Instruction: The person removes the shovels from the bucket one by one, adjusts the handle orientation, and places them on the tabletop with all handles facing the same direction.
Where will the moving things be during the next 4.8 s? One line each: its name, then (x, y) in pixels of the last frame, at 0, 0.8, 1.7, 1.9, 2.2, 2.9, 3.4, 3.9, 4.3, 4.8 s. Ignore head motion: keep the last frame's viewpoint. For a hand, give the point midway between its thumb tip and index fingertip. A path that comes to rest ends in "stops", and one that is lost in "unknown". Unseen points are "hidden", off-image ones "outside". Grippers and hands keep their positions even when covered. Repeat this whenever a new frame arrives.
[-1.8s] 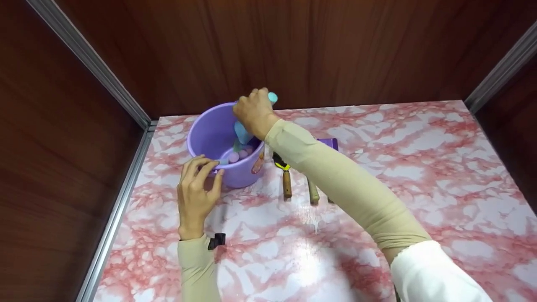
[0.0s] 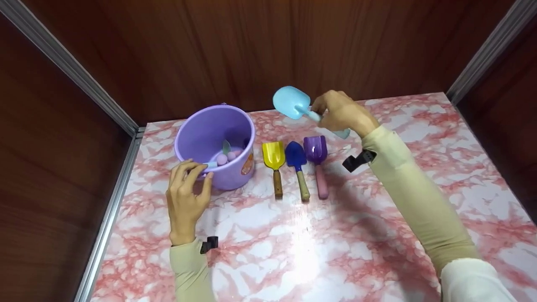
light blue plastic shovel: (305, 111) (325, 127) (331, 145) (331, 145) (334, 144) (337, 149) (337, 149) (337, 150) (338, 149) (333, 150)
right hand: (320, 117) (333, 140) (337, 158) (338, 159) (342, 160) (346, 160) stops

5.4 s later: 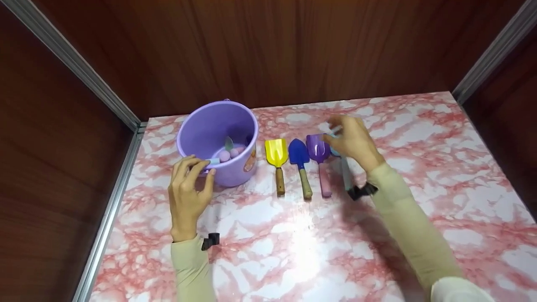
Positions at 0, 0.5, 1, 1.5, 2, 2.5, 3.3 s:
right hand: (327, 127) (254, 120) (232, 141) (234, 144) (234, 132) (230, 128) (252, 112)

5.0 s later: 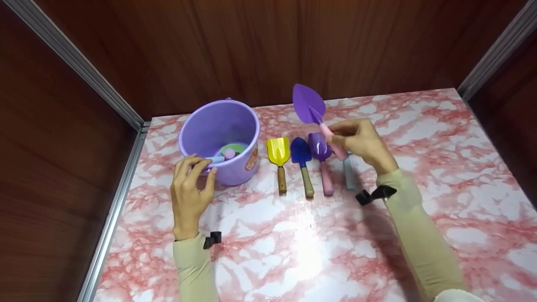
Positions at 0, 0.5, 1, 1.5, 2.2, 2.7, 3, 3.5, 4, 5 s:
purple pointed trowel with pink handle: (319, 121) (346, 124) (363, 127) (375, 129) (375, 139) (376, 141) (376, 145) (376, 148) (375, 150) (361, 156)
right hand: (330, 131) (351, 139) (364, 146) (372, 147) (375, 151) (379, 154) (380, 155) (381, 156) (379, 158) (380, 164)

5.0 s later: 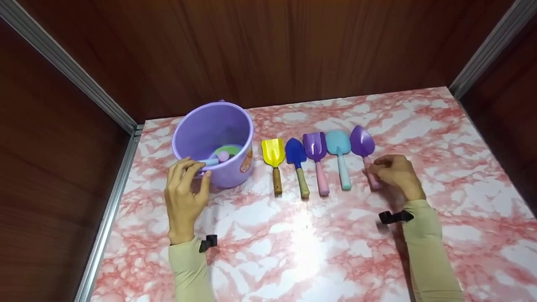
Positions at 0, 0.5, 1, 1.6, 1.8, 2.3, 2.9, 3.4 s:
right hand: (375, 163) (354, 137) (289, 108) (218, 147) (226, 153) (218, 148) (220, 150) (224, 144)

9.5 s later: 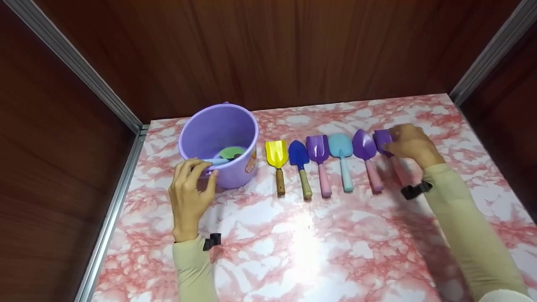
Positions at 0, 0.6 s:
right hand: (388, 138) (302, 112)

